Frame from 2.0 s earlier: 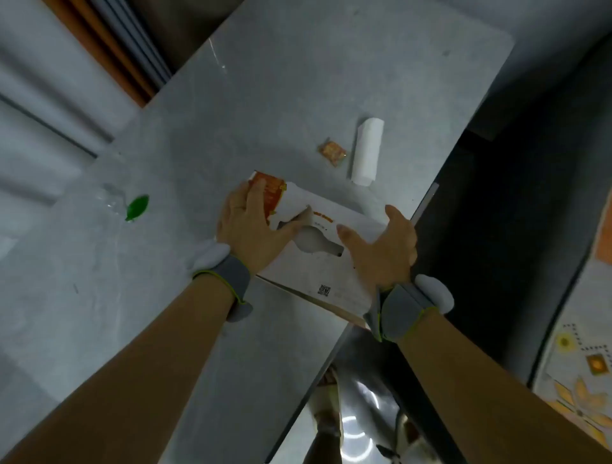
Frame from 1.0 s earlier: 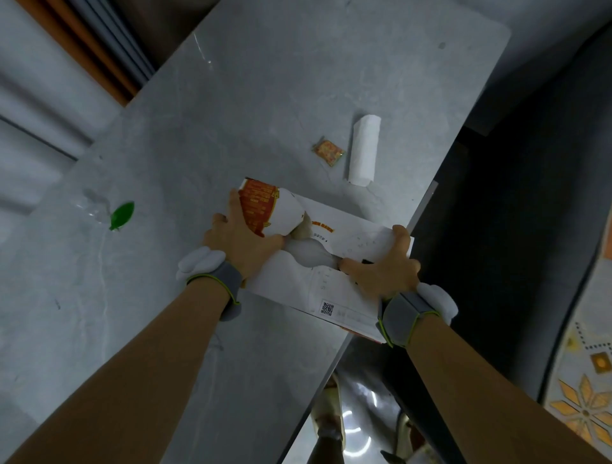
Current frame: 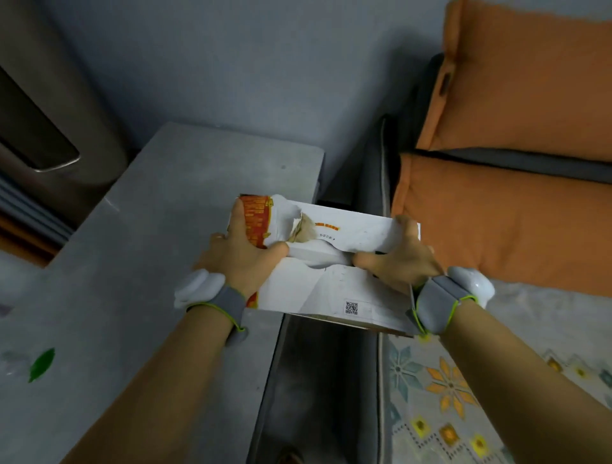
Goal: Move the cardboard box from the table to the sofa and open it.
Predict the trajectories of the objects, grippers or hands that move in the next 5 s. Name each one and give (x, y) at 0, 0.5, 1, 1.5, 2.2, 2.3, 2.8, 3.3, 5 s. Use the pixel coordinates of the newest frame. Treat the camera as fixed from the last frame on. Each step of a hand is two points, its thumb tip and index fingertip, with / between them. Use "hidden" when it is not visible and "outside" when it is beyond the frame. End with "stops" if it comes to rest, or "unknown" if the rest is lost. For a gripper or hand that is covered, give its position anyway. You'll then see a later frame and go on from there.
cardboard box: (327, 263) (527, 289) (569, 328) (524, 341) (518, 337) (519, 338) (564, 327) (514, 324) (500, 340)
left hand: (281, 242)/(239, 195) (479, 263)/(433, 212) (520, 311)/(474, 273) (486, 324)/(446, 290) (515, 350)/(460, 302) (532, 374)/(484, 313) (509, 312)/(498, 260) (515, 337)/(494, 293) (509, 392)/(478, 368)
right hand: (352, 251)/(394, 212) (558, 279)/(588, 242) (595, 316)/(611, 283) (543, 332)/(558, 305) (552, 325)/(573, 305) (561, 326)/(578, 309) outside (531, 295)/(513, 287) (531, 390)/(521, 373)

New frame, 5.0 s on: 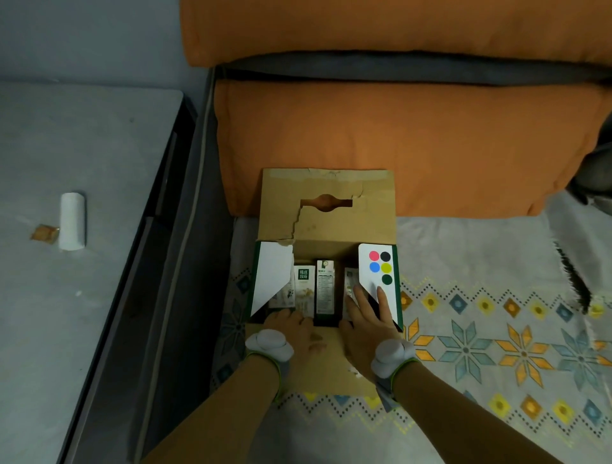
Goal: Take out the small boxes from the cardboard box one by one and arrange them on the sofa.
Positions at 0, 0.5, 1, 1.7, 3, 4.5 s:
small white and green milk carton: (283, 295) (283, 295) (283, 295) (283, 295) (306, 264) (467, 294)
left hand: (319, 340)/(305, 318) (299, 324)/(277, 285) (259, 313)/(254, 295) (280, 301)/(274, 275) (308, 282)/(306, 259) (460, 315)/(468, 296)
right hand: (340, 336)/(342, 318) (366, 340)/(373, 310) (384, 319)/(384, 292) (351, 319)/(358, 291) (311, 263)/(331, 252) (445, 305)/(457, 295)

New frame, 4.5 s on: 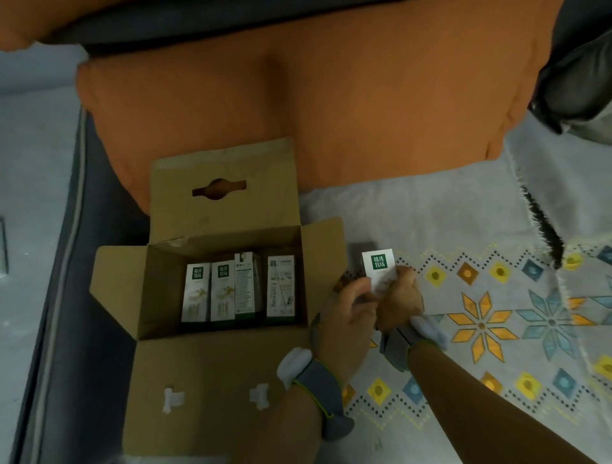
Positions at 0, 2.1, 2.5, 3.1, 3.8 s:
small white and green milk carton: (381, 275) (365, 295) stops
small white and green milk carton: (246, 285) hidden (240, 279) (316, 247) (394, 254)
right hand: (377, 285)/(393, 271) (285, 273)/(280, 252) (278, 264)/(275, 245) (327, 212)/(311, 208) (386, 239)/(389, 224)

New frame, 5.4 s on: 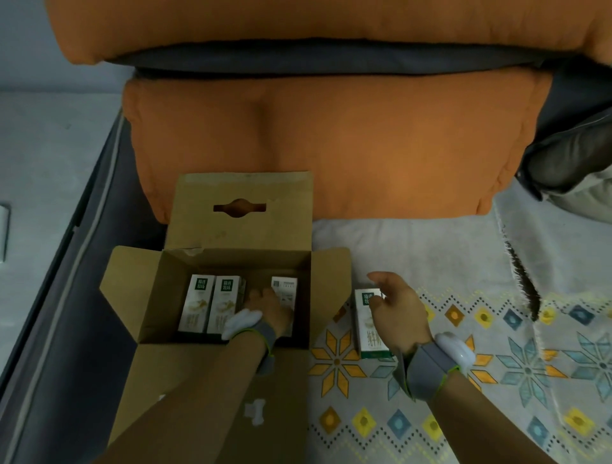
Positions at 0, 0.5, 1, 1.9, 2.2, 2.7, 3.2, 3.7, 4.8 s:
small white and green milk carton: (283, 301) (282, 299) (280, 297) (334, 280) (404, 275) (434, 297) (423, 314) (421, 319) (421, 319)
right hand: (375, 295)/(368, 272) (354, 299)/(345, 275) (341, 294)/(332, 266) (321, 280)/(324, 253) (392, 284)/(400, 258) (423, 305)/(439, 293) (430, 320)/(431, 311) (418, 296)/(412, 275) (206, 302)/(224, 276)

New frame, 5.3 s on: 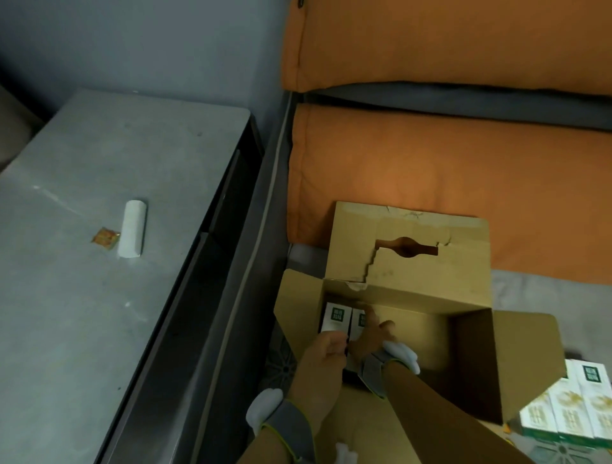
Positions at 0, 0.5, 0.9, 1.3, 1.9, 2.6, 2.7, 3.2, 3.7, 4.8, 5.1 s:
small white and green milk carton: (359, 330) (370, 337) (407, 344) (547, 343) outside outside outside outside stops
left hand: (339, 349)/(345, 333) (349, 353)/(357, 335) (385, 353)/(383, 325) (520, 365)/(505, 325) outside outside/(606, 351) outside/(603, 350) outside (541, 353)/(545, 329) (321, 335)/(328, 317) (317, 340)/(327, 322)
right hand: (354, 325)/(365, 307) (355, 336)/(375, 305) (387, 345)/(414, 300) (520, 350)/(557, 293) outside outside outside outside (566, 333)/(575, 299) (324, 323)/(337, 309) (322, 323)/(335, 310)

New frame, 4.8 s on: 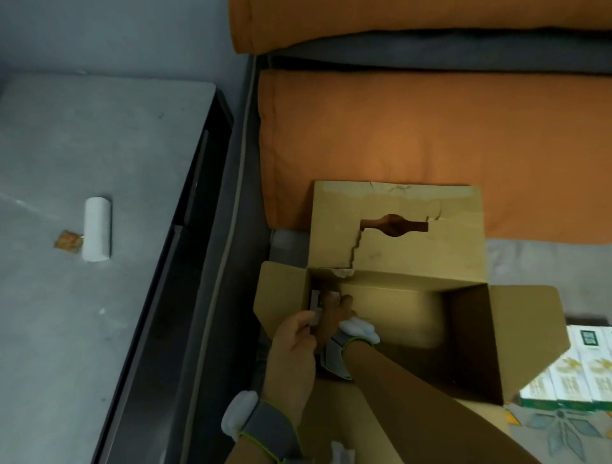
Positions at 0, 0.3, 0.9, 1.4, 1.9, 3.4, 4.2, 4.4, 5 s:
small white and green milk carton: (325, 308) (327, 308) (384, 324) (603, 346) outside outside outside stops
left hand: (307, 332)/(313, 310) (303, 336)/(313, 315) (372, 315)/(380, 295) (575, 342)/(549, 303) outside outside outside outside (568, 340)/(532, 287)
right hand: (313, 312)/(326, 295) (311, 311)/(324, 296) (369, 313)/(389, 274) (576, 344)/(609, 291) outside outside outside outside (553, 350)/(557, 298)

